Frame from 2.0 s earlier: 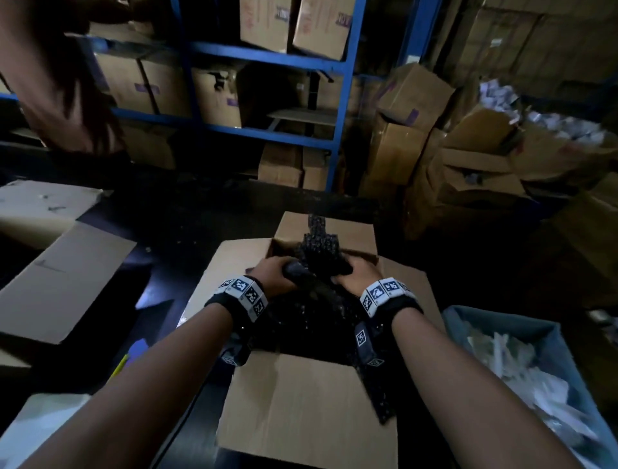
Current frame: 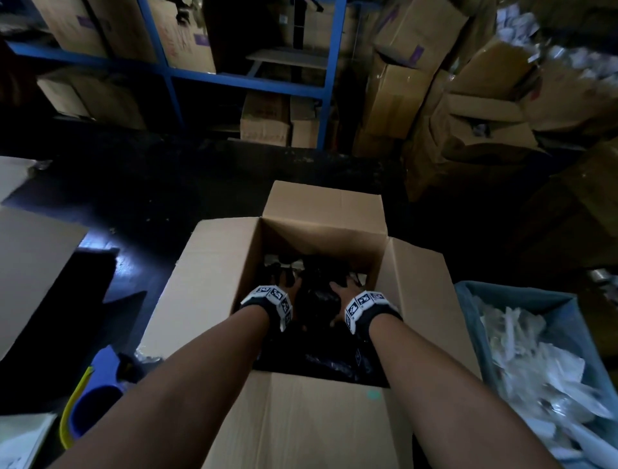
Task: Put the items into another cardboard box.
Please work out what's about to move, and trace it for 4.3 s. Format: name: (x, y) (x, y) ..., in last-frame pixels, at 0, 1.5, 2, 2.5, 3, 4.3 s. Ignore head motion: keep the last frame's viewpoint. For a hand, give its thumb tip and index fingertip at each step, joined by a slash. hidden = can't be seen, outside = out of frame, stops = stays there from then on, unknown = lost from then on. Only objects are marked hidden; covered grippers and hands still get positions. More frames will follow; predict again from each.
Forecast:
dark patterned fabric bundle: (317, 302) (312, 380) stops
small brown cardboard box: (317, 314) (305, 340) (313, 348) (331, 373) (326, 350) (325, 384)
left hand: (292, 325)/(303, 271) (243, 310)/(231, 277) (218, 340)/(173, 302) (221, 298)/(225, 258) (256, 374)/(272, 382) (213, 351)/(199, 300)
right hand: (332, 313)/(334, 281) (383, 331)/(385, 312) (426, 347)/(452, 331) (486, 318)/(481, 279) (388, 371)/(362, 352) (449, 348)/(508, 303)

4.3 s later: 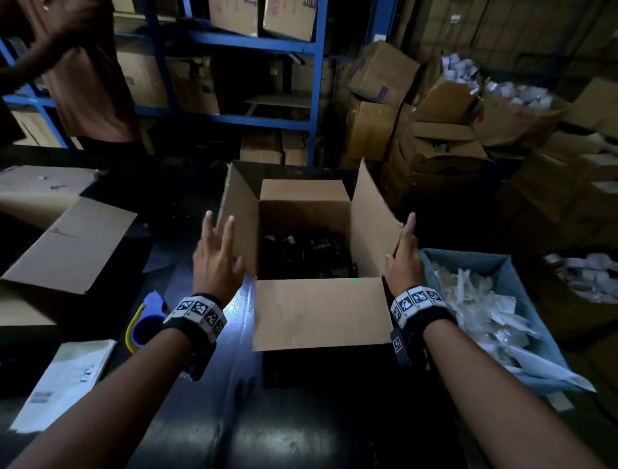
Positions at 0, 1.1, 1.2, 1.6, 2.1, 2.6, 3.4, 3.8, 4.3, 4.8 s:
small brown cardboard box: (309, 266) (305, 268) (304, 270) (293, 275) (298, 285) (301, 289) (300, 287) (304, 289) (304, 284) (304, 279)
left hand: (238, 262)/(232, 219) (277, 310)/(266, 307) (287, 321)/(281, 315) (322, 329)/(328, 309) (241, 265)/(234, 256) (229, 266)/(215, 260) (253, 233)/(256, 207) (253, 304)/(266, 293) (231, 314)/(242, 301) (245, 286)/(237, 258)
right hand: (389, 255)/(414, 215) (339, 290)/(348, 275) (348, 286)/(353, 271) (341, 280)/(363, 260) (372, 265)/(366, 250) (375, 278)/(392, 277) (350, 247)/(348, 236) (368, 291)/(347, 282) (371, 313)/(361, 299) (357, 291)/(372, 250)

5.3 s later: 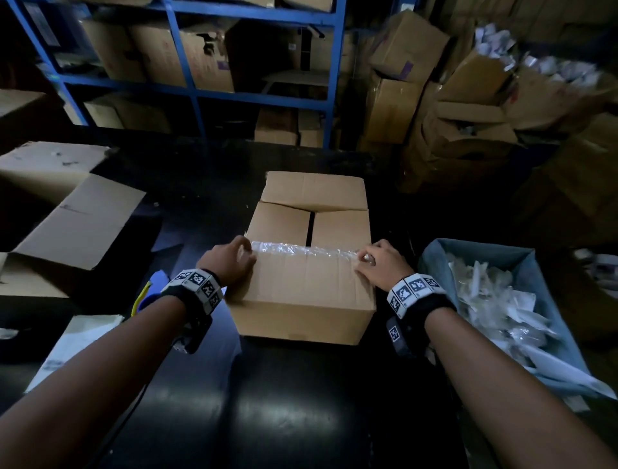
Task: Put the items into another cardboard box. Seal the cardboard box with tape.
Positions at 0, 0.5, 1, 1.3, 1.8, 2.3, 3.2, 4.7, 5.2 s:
small brown cardboard box: (304, 266) (307, 264) (306, 260) (306, 253) (305, 269) (305, 269) (305, 268) (294, 279) (294, 279)
blue and yellow tape dispenser: (150, 294) (150, 294) (150, 294) (150, 294) (150, 294) (150, 294) (150, 294) (123, 308) (133, 299)
left hand: (254, 253)/(249, 248) (276, 219)/(267, 199) (276, 195)/(267, 161) (266, 185)/(260, 143) (265, 211)/(267, 212) (272, 235)/(270, 237) (272, 250)/(259, 226) unknown
right hand: (357, 265)/(358, 264) (362, 210)/(363, 205) (354, 198)/(367, 163) (360, 185)/(369, 156) (351, 221)/(353, 216) (344, 244)/(349, 243) (349, 264)/(362, 241) (133, 304)/(153, 289) (140, 298)/(166, 268)

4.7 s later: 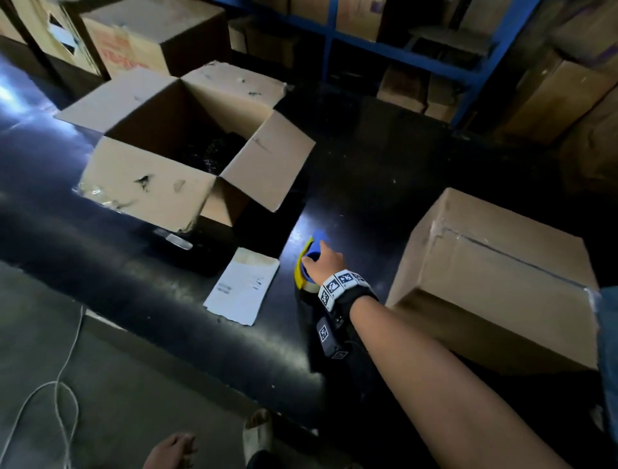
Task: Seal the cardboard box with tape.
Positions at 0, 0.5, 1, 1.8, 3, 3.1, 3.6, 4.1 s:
blue and yellow tape dispenser: (310, 263) (314, 256) (341, 241) (548, 259) (521, 225) (527, 229) (557, 239) (566, 240)
right hand: (306, 258)/(319, 247) (305, 252)/(328, 229) (331, 235)/(343, 209) (542, 280)/(546, 209) (518, 250)/(520, 187) (524, 252)/(526, 189) (557, 267)/(554, 203) (565, 270)/(560, 210)

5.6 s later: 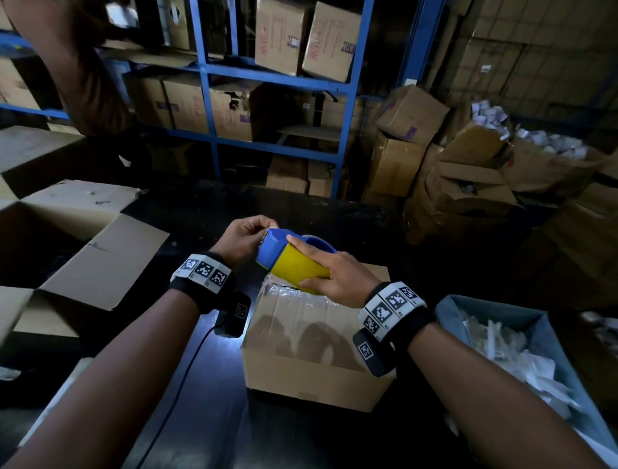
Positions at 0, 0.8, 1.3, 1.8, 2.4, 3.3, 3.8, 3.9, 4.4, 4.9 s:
blue and yellow tape dispenser: (294, 259) (305, 261) (302, 256) (293, 246) (302, 247) (313, 263) (299, 262) (298, 260) (306, 256) (335, 284)
left hand: (272, 232)/(278, 234) (285, 233)/(289, 232) (282, 231)/(286, 233) (277, 206)/(275, 214) (273, 216)/(275, 220) (285, 230)/(286, 234) (272, 231)/(275, 237) (271, 230)/(273, 233) (271, 222)/(273, 228) (245, 238)/(243, 245)
right hand: (300, 282)/(292, 232) (312, 288)/(300, 241) (307, 282)/(296, 231) (298, 266)/(293, 215) (306, 261)/(303, 213) (314, 275)/(311, 230) (295, 273)/(296, 231) (294, 268)/(295, 229) (303, 259)/(304, 226) (331, 290)/(322, 257)

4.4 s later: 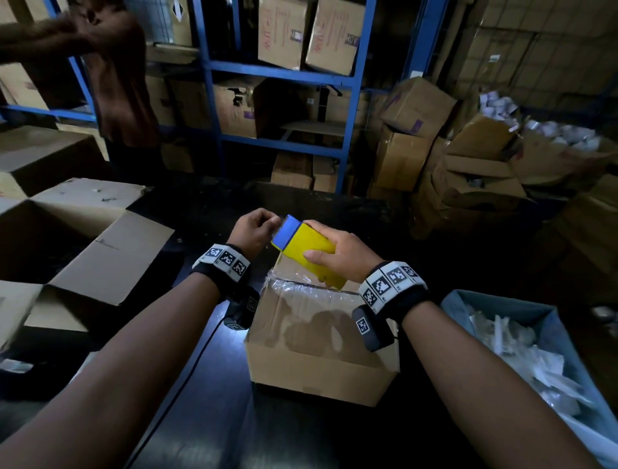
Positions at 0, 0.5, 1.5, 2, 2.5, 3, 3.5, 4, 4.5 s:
small brown cardboard box: (321, 331) (321, 331) (321, 331) (323, 319) (325, 321) (320, 322) (347, 322) (374, 326) (387, 332)
blue and yellow tape dispenser: (308, 250) (337, 278) (356, 293) (352, 294) (351, 294) (351, 292) (349, 294) (355, 294) (404, 299)
left hand: (273, 216)/(275, 222) (248, 233)/(246, 239) (270, 274)/(264, 281) (267, 277)/(264, 294) (273, 282)/(269, 283) (309, 308)/(303, 284) (324, 321)/(305, 285) (325, 316)/(310, 285) (325, 314)/(310, 286)
right hand: (305, 253)/(306, 220) (333, 283)/(324, 251) (347, 278)/(344, 269) (341, 278)/(339, 271) (337, 273)/(335, 271) (350, 274)/(351, 269) (346, 282)/(342, 269) (353, 277)/(349, 270) (397, 281)/(391, 274)

